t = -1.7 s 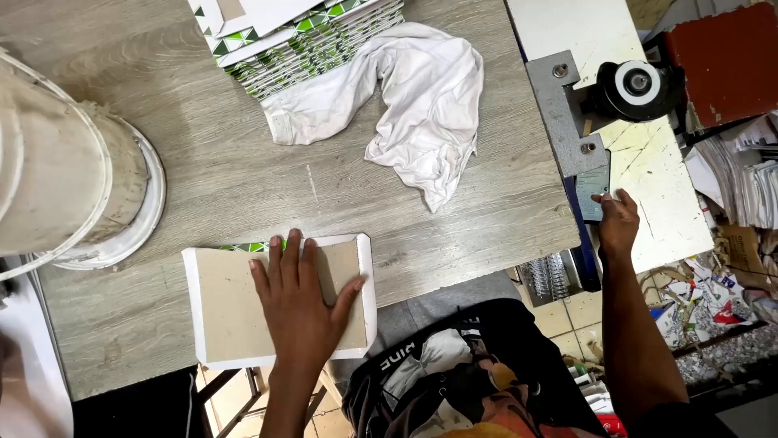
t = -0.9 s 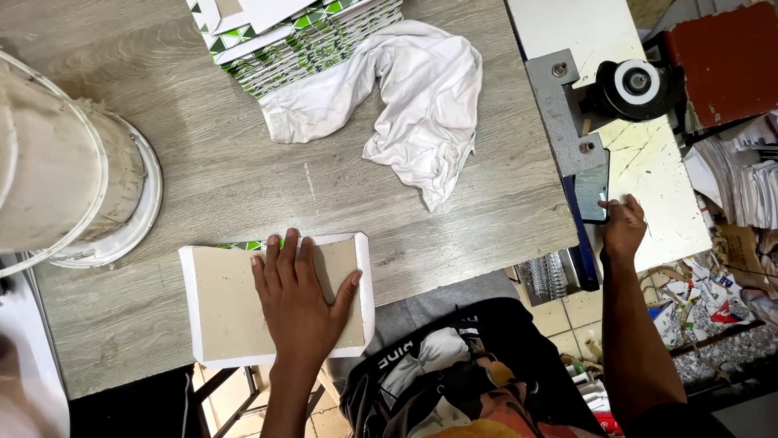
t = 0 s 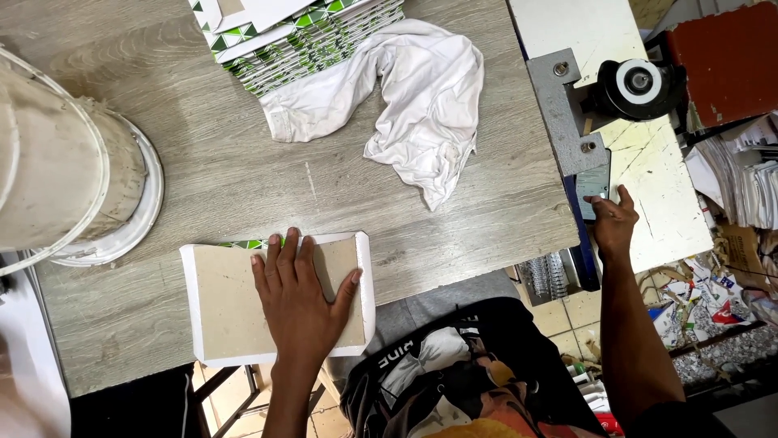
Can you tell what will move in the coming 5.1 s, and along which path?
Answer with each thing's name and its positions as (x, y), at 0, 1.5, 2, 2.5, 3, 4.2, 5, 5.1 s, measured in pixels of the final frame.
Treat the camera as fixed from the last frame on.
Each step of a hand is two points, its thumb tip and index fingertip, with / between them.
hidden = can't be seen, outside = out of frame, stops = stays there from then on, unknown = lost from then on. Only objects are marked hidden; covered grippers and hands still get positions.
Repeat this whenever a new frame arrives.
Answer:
right hand: (599, 200)/(590, 194) (615, 193)/(600, 194) (596, 196)/(589, 191) (610, 193)/(599, 189) (613, 199)/(601, 197) (612, 191)/(601, 188) (615, 200)/(603, 198) (617, 197)/(604, 196)

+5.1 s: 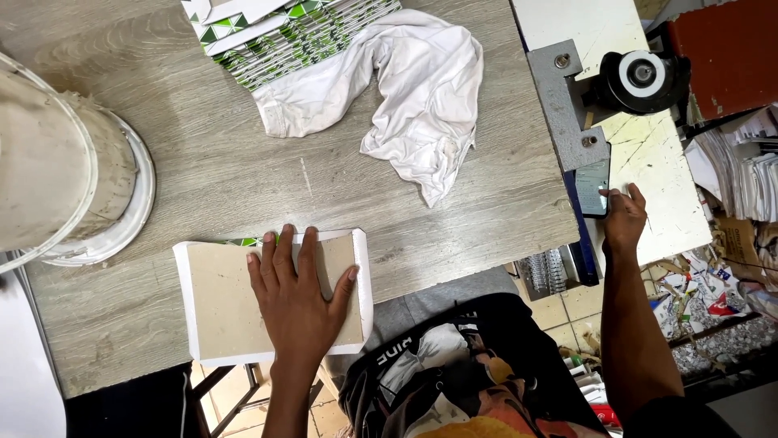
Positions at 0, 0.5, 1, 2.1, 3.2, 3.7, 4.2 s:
cardboard cover with green-patterned paper edges: (272, 297) (273, 296) (273, 297) (272, 298) (318, 278) (302, 274) (289, 270)
left hand: (353, 268)/(308, 231) (353, 268)/(309, 232) (353, 268)/(309, 231) (354, 269)/(308, 229) (415, 293)/(348, 226) unknown

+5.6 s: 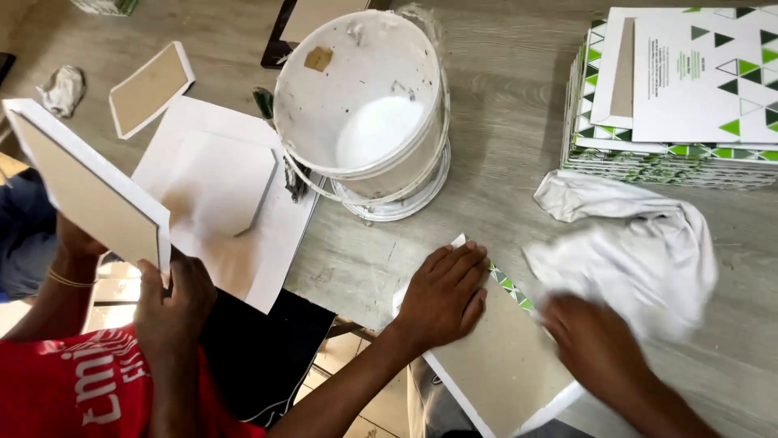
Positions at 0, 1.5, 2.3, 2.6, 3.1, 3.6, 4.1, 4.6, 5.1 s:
cardboard cover with green-patterned paper edges: (492, 344) (498, 336) (521, 367) (509, 355) (519, 366) (520, 372) (509, 365) (511, 365) (520, 370)
white cloth rag: (644, 249) (752, 280) (752, 280) (752, 280) (675, 267) (681, 267) (663, 261) (600, 232) (697, 308)
left hand: (485, 291)/(488, 263) (510, 388)/(503, 374) (475, 299)/(490, 284) (514, 327)/(560, 293) (538, 348)/(576, 340) (541, 344)/(535, 289) (499, 323)/(513, 299) (485, 311)/(500, 304) (507, 329)/(519, 292)
right hand: (546, 319)/(551, 328) (642, 357)/(649, 314) (574, 353)/(582, 312) (561, 354)/(584, 330) (584, 351)/(567, 339) (604, 366)/(602, 375) (584, 352)/(581, 364) (498, 269)/(507, 280) outside/(652, 401)

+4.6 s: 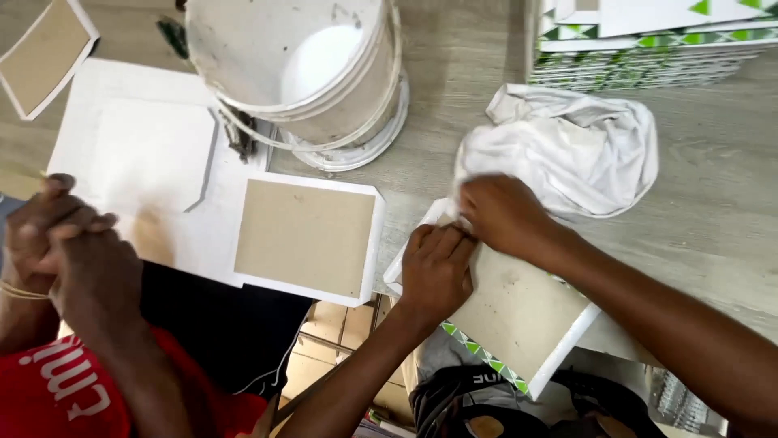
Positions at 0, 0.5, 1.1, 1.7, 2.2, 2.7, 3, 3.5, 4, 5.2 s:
cardboard cover with green-patterned paper edges: (492, 299) (501, 303) (475, 290) (475, 269) stops
white cloth rag: (569, 152) (666, 215) stops
left hand: (462, 251)/(476, 241) (484, 265)/(493, 225) (437, 328)/(439, 333) (418, 300)/(417, 288) (425, 294)/(426, 302) (427, 293)/(433, 301) (421, 291)/(431, 298) (428, 294)/(434, 298) (421, 292)/(433, 295) (424, 295)/(429, 285)
right hand: (470, 207)/(480, 216) (624, 360)/(628, 309) outside outside outside outside outside outside outside outside

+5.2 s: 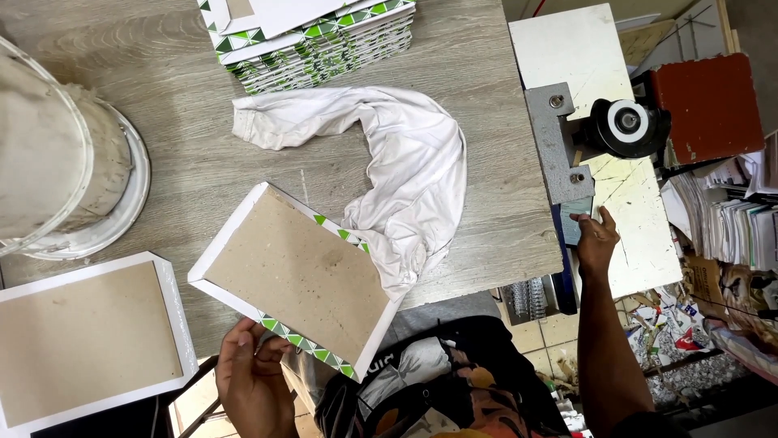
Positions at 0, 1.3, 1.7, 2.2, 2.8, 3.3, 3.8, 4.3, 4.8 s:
cardboard cover with green-patterned paper edges: (298, 280) (290, 246) (298, 235) (292, 234) (292, 237) (298, 247) (322, 280) (336, 302) (313, 318)
white cloth rag: (410, 170) (410, 170) (393, 137) (377, 116) (381, 124) (407, 104) stops
left hand: (243, 336)/(251, 323) (260, 271)/(203, 247) (351, 261)/(283, 237) (339, 257)/(276, 234) (343, 260)/(276, 237) (197, 285)/(195, 258) (262, 268)/(278, 276) (274, 307)/(268, 282) (200, 359)/(230, 344)
right hand: (584, 214)/(576, 212) (448, 312)/(440, 274) (376, 232)/(366, 229) (343, 208)/(354, 218) (344, 224)/(356, 231) (369, 183)/(369, 153) (342, 187)/(363, 216) (368, 225)/(402, 253) (360, 252)/(317, 250)

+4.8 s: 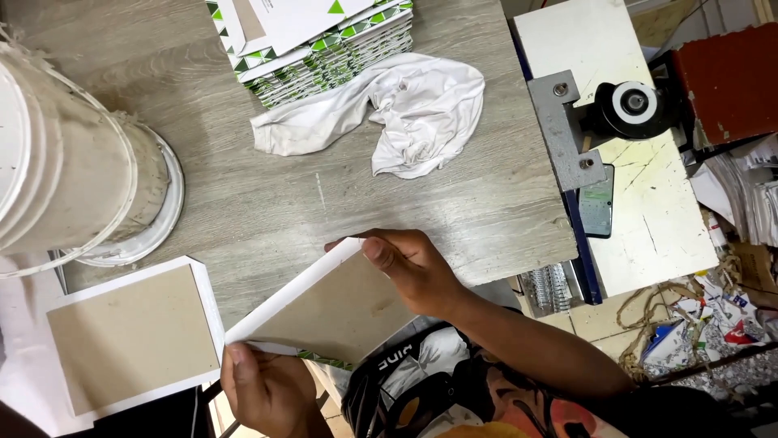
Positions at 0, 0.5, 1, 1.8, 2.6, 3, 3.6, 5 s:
cardboard cover with green-patterned paper edges: (331, 310) (324, 314) (353, 289) (346, 280) (353, 284) (351, 284) (334, 270) (304, 285)
white cloth rag: (411, 108) (411, 108) (411, 108) (411, 108) (411, 108) (411, 108) (411, 108) (343, 131)
left hand: (233, 351)/(258, 337) (232, 344)/(261, 360) (257, 285)/(279, 311) (241, 269)/(265, 266) (259, 263)/(290, 256) (260, 267)/(294, 268) (259, 216)/(277, 211) (285, 252)/(278, 218)
right hand: (368, 246)/(330, 247) (356, 261)/(324, 259) (359, 197)/(374, 225) (365, 189)/(367, 220) (381, 192)/(374, 214) (371, 188)/(365, 218) (349, 183)/(336, 181) (302, 207)/(309, 207)

